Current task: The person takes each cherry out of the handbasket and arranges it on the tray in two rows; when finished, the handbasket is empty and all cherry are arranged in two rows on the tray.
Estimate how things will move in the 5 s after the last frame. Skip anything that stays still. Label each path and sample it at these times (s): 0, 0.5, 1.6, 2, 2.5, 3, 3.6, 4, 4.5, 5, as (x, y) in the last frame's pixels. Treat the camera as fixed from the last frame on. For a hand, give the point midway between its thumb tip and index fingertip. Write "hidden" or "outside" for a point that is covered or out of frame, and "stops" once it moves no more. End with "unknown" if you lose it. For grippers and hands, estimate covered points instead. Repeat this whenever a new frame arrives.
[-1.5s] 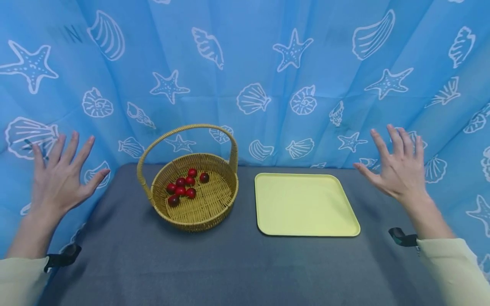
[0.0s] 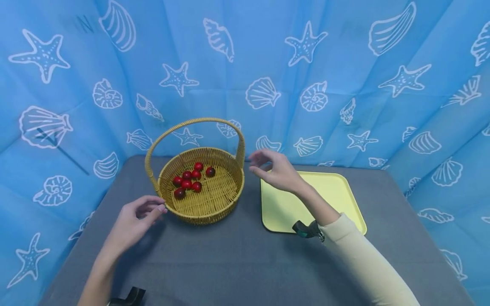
dark red cherry: (211, 172) (211, 172) (211, 172) (208, 173) (207, 175) (202, 169) (205, 162) (230, 161) (264, 161) (271, 172)
right hand: (254, 165) (221, 169) (210, 166) (211, 172) (211, 175) (204, 170) (207, 165) (233, 165) (267, 164) (274, 175)

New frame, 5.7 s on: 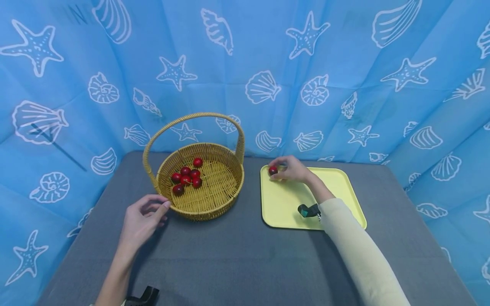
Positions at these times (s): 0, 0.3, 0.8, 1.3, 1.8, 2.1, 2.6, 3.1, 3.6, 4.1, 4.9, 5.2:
red cherry: (197, 182) (197, 182) (197, 182) (197, 182) (197, 182) (197, 182) (197, 182) (195, 184) (193, 188) (196, 177) (250, 168) (274, 155)
right hand: (275, 173) (277, 172) (272, 163) (247, 169) (213, 168) (203, 169) (199, 172) (200, 183) (197, 188) (200, 178) (251, 173) (277, 157)

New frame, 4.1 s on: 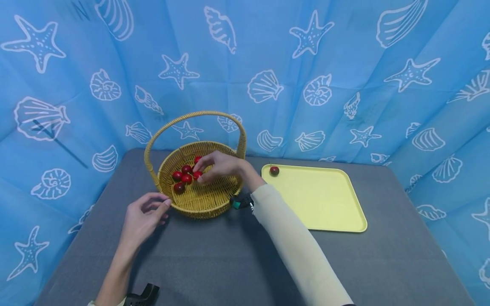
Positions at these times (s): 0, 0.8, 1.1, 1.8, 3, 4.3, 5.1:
red cherry: (198, 176) (251, 167) (276, 155) (289, 165) (289, 171) hidden (289, 171)
right hand: (201, 177) (252, 172) (278, 157) (294, 166) (296, 171) (266, 161) (214, 162)

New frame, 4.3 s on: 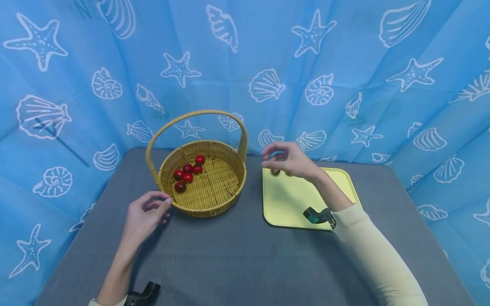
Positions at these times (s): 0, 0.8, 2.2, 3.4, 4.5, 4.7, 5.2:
dark red cherry with stem: (198, 169) (198, 169) (197, 169) (204, 159) (270, 152) (284, 149) (309, 155)
right hand: (268, 161) (215, 161) (202, 169) (207, 161) (268, 159) (284, 151) (310, 155)

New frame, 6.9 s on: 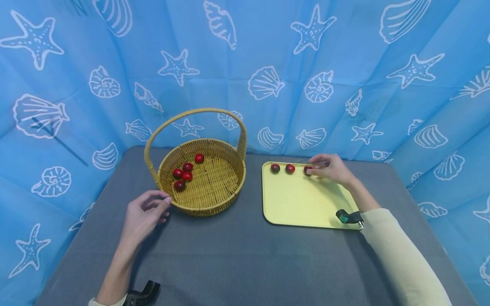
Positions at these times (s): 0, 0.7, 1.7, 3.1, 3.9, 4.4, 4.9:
bright red cherry: (187, 176) (187, 176) (187, 176) (186, 176) (193, 168) (202, 160) (215, 161)
right hand: (313, 167) (287, 160) (209, 169) (191, 177) (195, 171) (201, 166) (215, 167)

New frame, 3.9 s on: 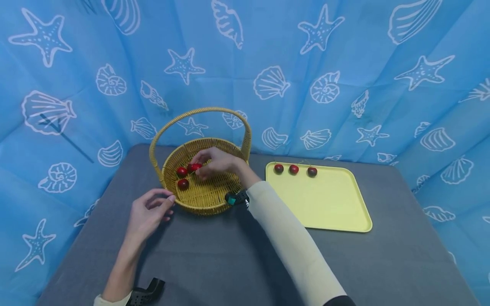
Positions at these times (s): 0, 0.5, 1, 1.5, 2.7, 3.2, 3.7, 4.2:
bright red cherry: (197, 167) (206, 159) (220, 161) (267, 151) (326, 171) stops
right hand: (199, 170) (206, 165) (219, 166) (268, 153) (328, 172) (327, 174) (331, 170) (322, 161)

